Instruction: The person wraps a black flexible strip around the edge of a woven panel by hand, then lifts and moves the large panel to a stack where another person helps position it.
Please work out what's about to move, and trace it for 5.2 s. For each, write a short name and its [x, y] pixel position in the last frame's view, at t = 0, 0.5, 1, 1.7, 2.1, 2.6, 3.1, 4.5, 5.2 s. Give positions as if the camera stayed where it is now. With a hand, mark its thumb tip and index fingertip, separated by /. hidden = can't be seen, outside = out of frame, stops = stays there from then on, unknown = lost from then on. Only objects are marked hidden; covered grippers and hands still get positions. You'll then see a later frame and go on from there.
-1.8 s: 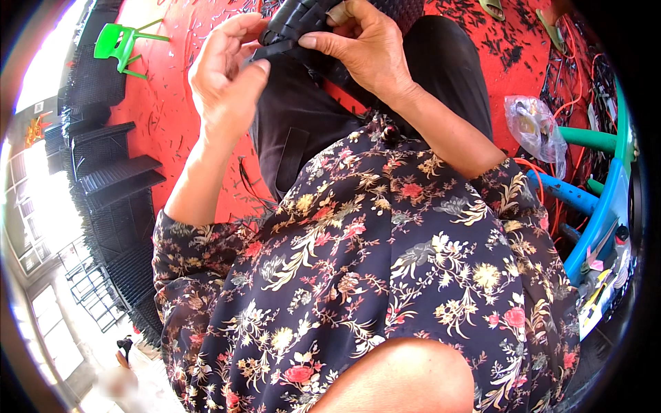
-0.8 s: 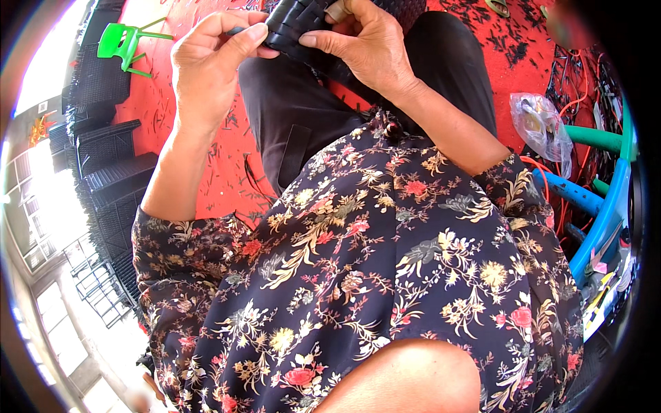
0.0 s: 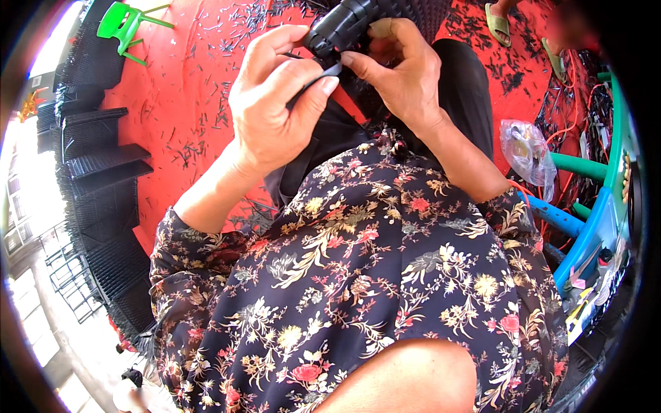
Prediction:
black woven L-shaped panel: [372, 19] [373, 14] [369, 13] [359, 28] [355, 32] [384, 27] [385, 25] [396, 50] [415, 32]
black flexible strip: [322, 74] [358, 68] [371, 61] [376, 78] [377, 81] [378, 87] [413, 92] [424, 69] [429, 18]
left hand: [329, 77]/[320, 67] [344, 94]/[340, 85] [345, 55]/[338, 28] [359, 69]/[350, 33] [370, 67]/[355, 35] [395, 66]/[373, 30] [391, 61]/[371, 27] [376, 39]/[353, 19] [377, 6]/outside
right hand: [343, 58]/[368, 37] [367, 48]/[374, 26] [377, 57]/[376, 38] [386, 38]/[371, 16] [369, 40]/[357, 21] [406, 35]/outside [406, 43]/outside [388, 27]/outside outside

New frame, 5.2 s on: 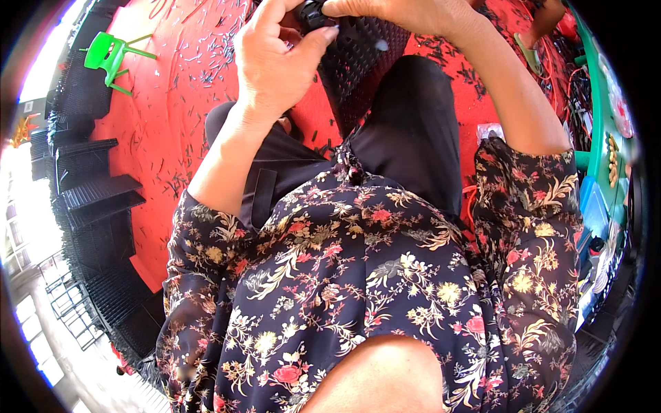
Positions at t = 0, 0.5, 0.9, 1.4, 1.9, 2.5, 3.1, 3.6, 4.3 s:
black woven L-shaped panel: [362, 52] [364, 39] [348, 64] [331, 69] [336, 64] [326, 55] [318, 14] [295, 46] [180, 123]
black flexible strip: [372, 37] [309, 42] [264, 51] [242, 78] [236, 85] [231, 92] hidden hidden hidden
left hand: [325, 32]/[310, 5] [307, 17]/outside [317, 41]/[282, 32] [276, 69]/[273, 58] [269, 59]/[268, 47] [214, 77]/[255, 57] [249, 88]/[256, 75] [325, 237]/[323, 201] [158, 159]/[168, 164]
right hand: [335, 6]/outside outside [306, 21]/outside [317, 6]/outside [363, 86]/[362, 80] [353, 103]/[355, 93] [364, 96]/[365, 74] [441, 79]/[426, 58] [230, 84]/[212, 77]

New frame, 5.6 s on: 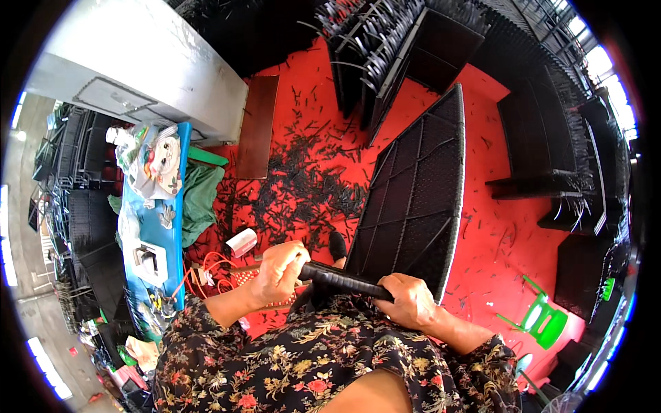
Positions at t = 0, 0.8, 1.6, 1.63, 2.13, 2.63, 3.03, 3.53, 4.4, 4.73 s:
black woven L-shaped panel: [403, 227] [374, 225] [329, 241] [327, 240] [309, 194] [284, 74] [282, 31] outside outside outside
left hand: [303, 256]/[304, 261] [276, 277]/[280, 282] [247, 315]/[253, 317] [247, 315]/[252, 317] [226, 294]/[231, 293] [169, 178]/[178, 186] [180, 102]/[186, 108] [199, 30]/[202, 38] outside outside
right hand: [377, 300]/[386, 288] [361, 310]/[363, 295] [327, 334]/[324, 320] [328, 333]/[324, 319] [305, 295]/[303, 283] [265, 171]/[265, 157] [247, 102]/[253, 93] [248, 43]/[255, 38] outside outside

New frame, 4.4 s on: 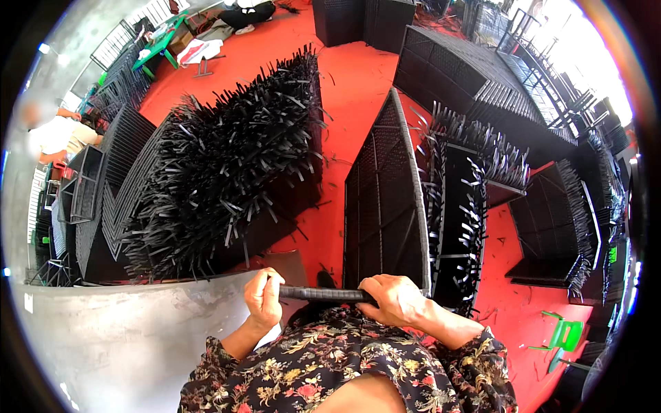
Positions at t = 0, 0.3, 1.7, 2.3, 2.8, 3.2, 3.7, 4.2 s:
black woven L-shaped panel: [384, 217] [399, 172] [384, 43] [380, 14] [361, 14] [362, 14] [355, 15] [356, 29]
left hand: [271, 277]/[278, 285] [288, 208]/[293, 217] [340, 58]/[345, 63] [342, 12]/[345, 17] outside/[335, 6] outside outside/[307, 2] [296, 12]/[299, 14]
right hand: [362, 306]/[368, 291] [373, 254]/[381, 239] [398, 78]/[399, 70] [386, 28]/[387, 23] [369, 10]/[370, 7] outside [328, 14]/[322, 0] [324, 24]/[315, 11]

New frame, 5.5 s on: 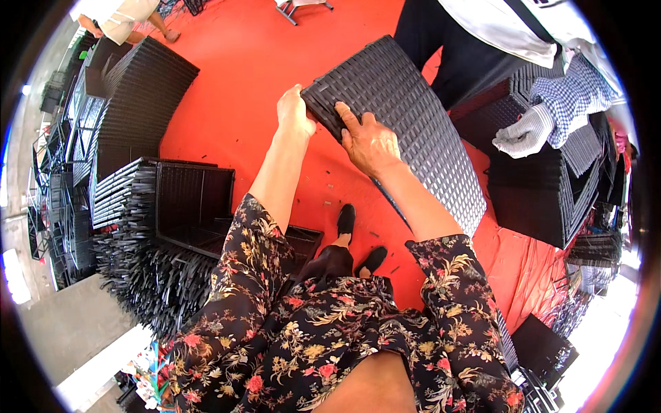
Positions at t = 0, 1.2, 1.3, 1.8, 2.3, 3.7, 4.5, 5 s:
black woven L-shaped panel: [405, 132] [357, 128] [356, 126] [350, 134] [350, 133] [346, 151] [338, 152] [336, 156]
left hand: [296, 86]/[307, 87] [242, 143]/[253, 131] [242, 148]/[253, 135] [246, 162]/[257, 155] [251, 162]/[261, 154] [260, 190]/[266, 179] [260, 194]/[268, 183] [253, 196]/[262, 186]
right hand: [347, 134]/[341, 108] [302, 169]/[303, 144] [301, 175]/[300, 150] [285, 190]/[276, 149] [293, 190]/[280, 153] [331, 198]/[319, 184] [380, 202]/[377, 181] [378, 214]/[375, 194]

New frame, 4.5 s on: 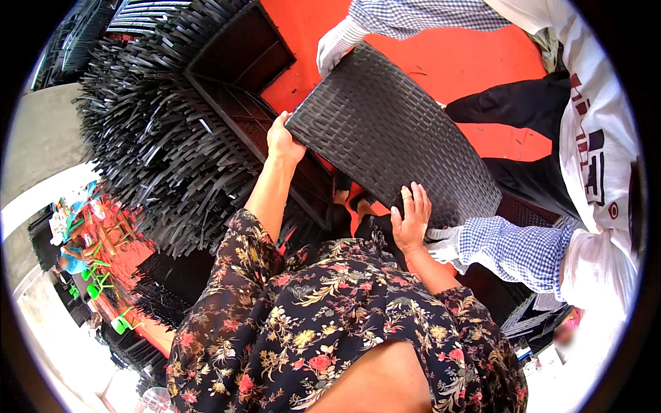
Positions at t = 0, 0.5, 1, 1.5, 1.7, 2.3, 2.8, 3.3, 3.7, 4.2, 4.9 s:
black woven L-shaped panel: [393, 136] [389, 139] [389, 133] [410, 139] [413, 148] [407, 147] [409, 148] [414, 151] [411, 152] [407, 153] [406, 154]
left hand: [282, 114]/[299, 109] [275, 111]/[292, 107] [280, 102]/[298, 99] [321, 98]/[335, 100] [324, 97]/[339, 100] [318, 96]/[333, 96] [320, 103]/[332, 103] [320, 104]/[335, 105] [326, 106]/[338, 110] [318, 115]/[331, 118] [318, 119]/[333, 121]
right hand: [394, 208]/[405, 188] [383, 216]/[394, 197] [386, 208]/[398, 191] [423, 203]/[430, 192] [420, 206]/[426, 195] [449, 228]/[459, 230] [450, 226]/[458, 230] [448, 229]/[455, 233] stops

